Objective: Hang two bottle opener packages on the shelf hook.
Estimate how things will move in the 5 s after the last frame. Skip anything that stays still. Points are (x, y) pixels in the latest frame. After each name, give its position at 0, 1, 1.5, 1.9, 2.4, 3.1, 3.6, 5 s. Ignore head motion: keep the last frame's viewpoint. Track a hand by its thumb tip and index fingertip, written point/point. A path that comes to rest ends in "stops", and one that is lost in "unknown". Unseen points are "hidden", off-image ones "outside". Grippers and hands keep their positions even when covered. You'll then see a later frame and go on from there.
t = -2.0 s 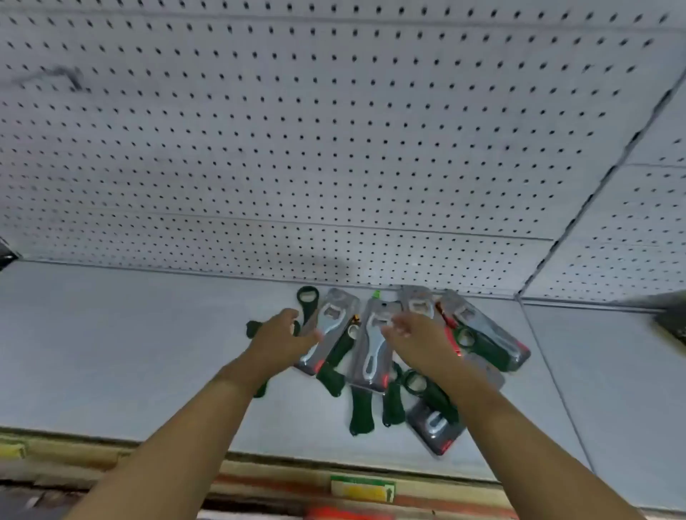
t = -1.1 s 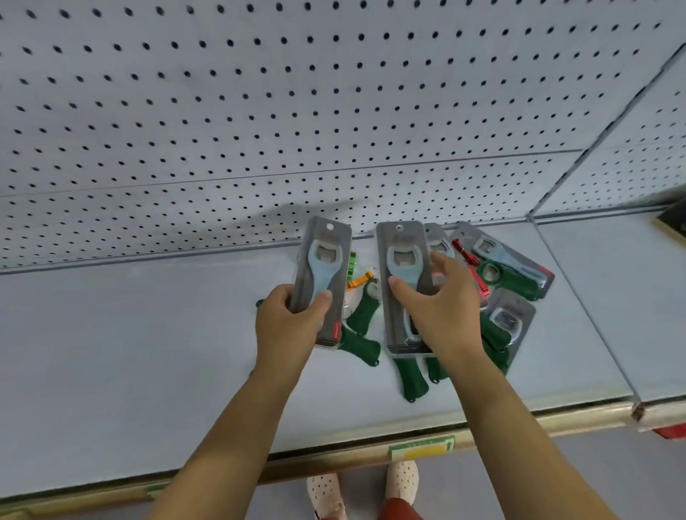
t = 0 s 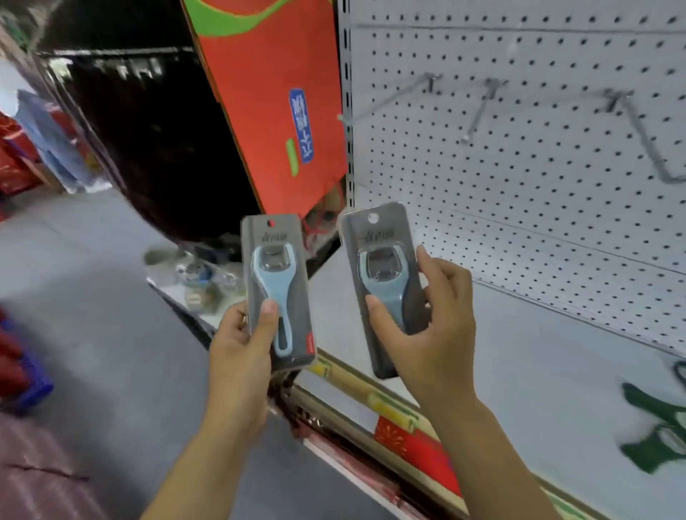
packaged light blue bottle opener: (278, 292) (265, 211) (258, 193) (259, 173) (286, 167) (370, 132) (396, 126) hidden
packaged light blue bottle opener: (386, 287) (351, 194) (370, 179) (369, 114) (369, 114) (369, 114) hidden hidden
left hand: (271, 301)/(276, 298) (272, 225)/(280, 233) (274, 208)/(280, 210) (269, 198)/(284, 206) (303, 197)/(303, 203) (378, 140)/(368, 167) (387, 152)/(376, 174) outside
right hand: (373, 303)/(417, 250) (339, 216)/(390, 161) (358, 189)/(406, 141) (400, 156)/(398, 151) (342, 131)/(357, 107) (332, 139)/(346, 122) (324, 141)/(343, 119) outside

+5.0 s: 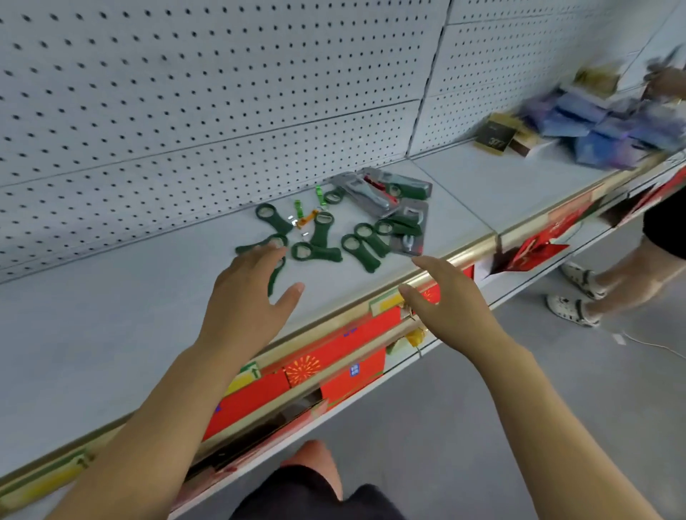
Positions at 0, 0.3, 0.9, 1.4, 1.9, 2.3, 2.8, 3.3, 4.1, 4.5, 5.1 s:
packaged light blue bottle opener: (364, 193) (364, 193) (364, 193) (367, 196) (372, 192) (365, 171) (258, 201) (194, 289) outside outside hidden
packaged light blue bottle opener: (399, 182) (399, 182) (399, 182) (393, 181) (412, 176) (413, 141) (327, 192) (269, 265) outside hidden outside
left hand: (299, 282)/(283, 245) (333, 229)/(318, 203) (380, 187)/(360, 187) (383, 186)/(354, 192) (382, 180)/(367, 183) (375, 162)/(363, 170) (262, 207)/(250, 198) (197, 301)/(180, 287) outside unknown
right hand: (402, 287)/(412, 259) (412, 233)/(420, 214) (423, 180)/(422, 175) (405, 182)/(414, 177) (417, 180)/(426, 177) (419, 155)/(429, 147) (327, 197)/(339, 203) (275, 276)/(277, 253) outside unknown

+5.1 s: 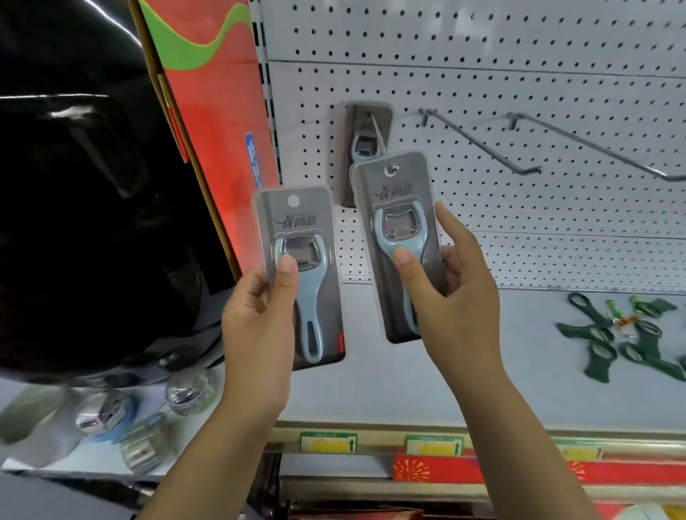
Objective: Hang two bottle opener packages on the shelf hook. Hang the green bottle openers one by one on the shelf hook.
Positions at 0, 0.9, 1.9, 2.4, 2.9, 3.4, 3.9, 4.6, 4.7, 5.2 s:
packaged light blue bottle opener: (301, 276) (373, 245) (362, 174) (370, 160) stops
packaged light blue bottle opener: (403, 247) (406, 153) hidden hidden hidden hidden hidden hidden hidden hidden
left hand: (288, 254)/(303, 277) (350, 223)/(365, 244) (354, 149)/(349, 180) (356, 191)/(331, 178) (434, 351)/(412, 305) outside/(679, 385) outside outside outside outside
right hand: (403, 252)/(435, 204) (447, 188)/(433, 155) (389, 209)/(388, 166) (407, 239)/(414, 194) (511, 346)/(517, 315) outside outside outside outside outside

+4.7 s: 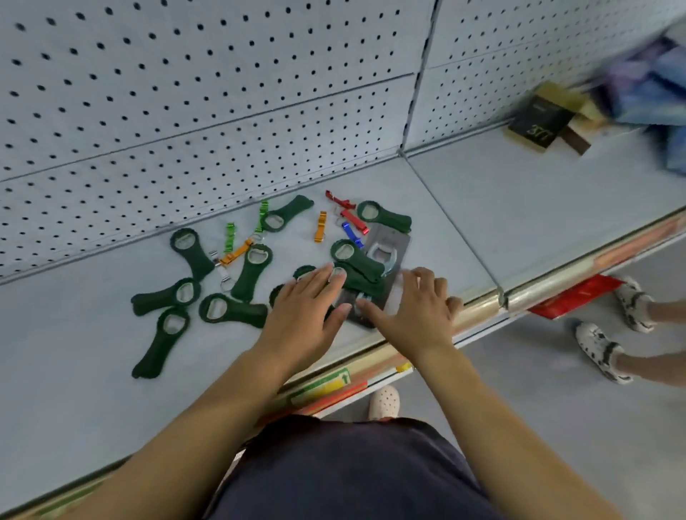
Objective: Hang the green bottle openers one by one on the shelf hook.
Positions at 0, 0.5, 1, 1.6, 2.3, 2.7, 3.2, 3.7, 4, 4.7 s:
packaged light blue bottle opener: (375, 270) (391, 274) (422, 258) (429, 256) (244, 285) outside outside hidden hidden hidden
green bottle opener: (357, 282) (348, 280) (343, 282) (343, 283) (147, 337) outside outside hidden hidden hidden
left hand: (345, 302)/(341, 268) (347, 283)/(337, 272) (349, 286)/(327, 271) (360, 278)/(331, 264) (83, 325)/(105, 327) outside outside unknown
right hand: (359, 298)/(400, 274) (389, 283)/(417, 261) (409, 287)/(446, 253) (422, 290)/(450, 260) (243, 312)/(276, 296) outside/(29, 446) outside unknown

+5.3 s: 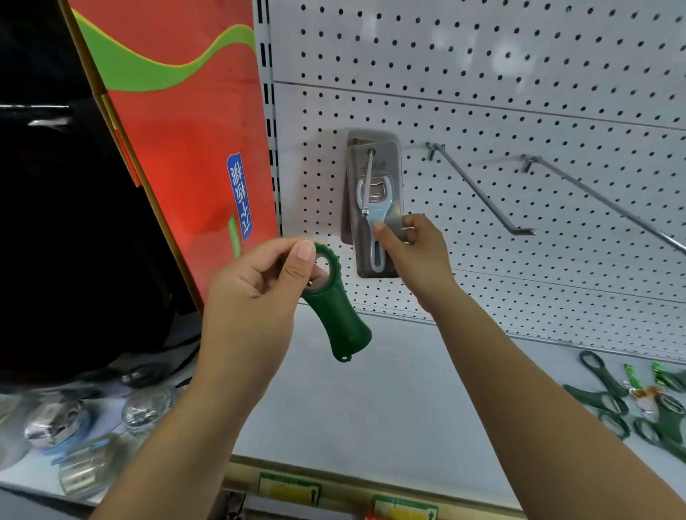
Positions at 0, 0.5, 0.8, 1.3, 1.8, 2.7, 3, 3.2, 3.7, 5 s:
packaged light blue bottle opener: (376, 209) (361, 193) stops
green bottle opener: (336, 302) (357, 309) (441, 326) (539, 269) (501, 247) (451, 192) (441, 179) (436, 177) stops
green bottle opener: (611, 425) (611, 425) (611, 425) hidden hidden hidden hidden hidden hidden outside
left hand: (305, 247)/(324, 250) (332, 255)/(348, 260) (425, 277)/(435, 286) (464, 200)/(498, 191) (447, 194)/(485, 196) (445, 160)/(442, 183) (435, 155)/(438, 170) (433, 177)/(426, 175) (476, 357)/(464, 326) (598, 408)/(591, 391)
right hand: (377, 217)/(388, 227) (406, 255)/(397, 259) (436, 339)/(432, 340) (551, 284)/(536, 290) (511, 258)/(515, 249) (514, 272)/(515, 227) (518, 285)/(522, 228) (540, 297)/(549, 246) (585, 424)/(588, 396) (682, 471)/outside

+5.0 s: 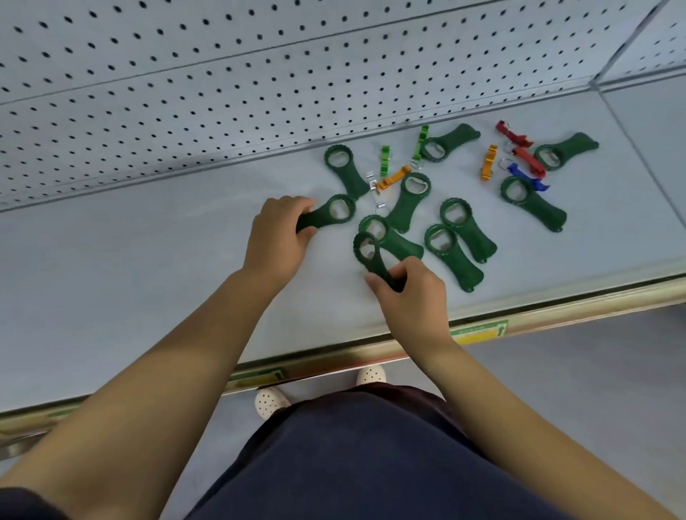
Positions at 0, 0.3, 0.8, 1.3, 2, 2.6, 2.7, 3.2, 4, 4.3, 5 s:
green bottle opener: (377, 263) (351, 243) (75, 284) outside hidden hidden hidden hidden outside outside hidden
green bottle opener: (325, 214) (292, 237) outside outside outside hidden hidden hidden outside outside hidden
left hand: (312, 228)/(312, 207) (295, 253)/(296, 249) outside outside outside unknown
right hand: (373, 274)/(391, 287) (348, 252)/(362, 265) (103, 293)/(127, 297) outside unknown

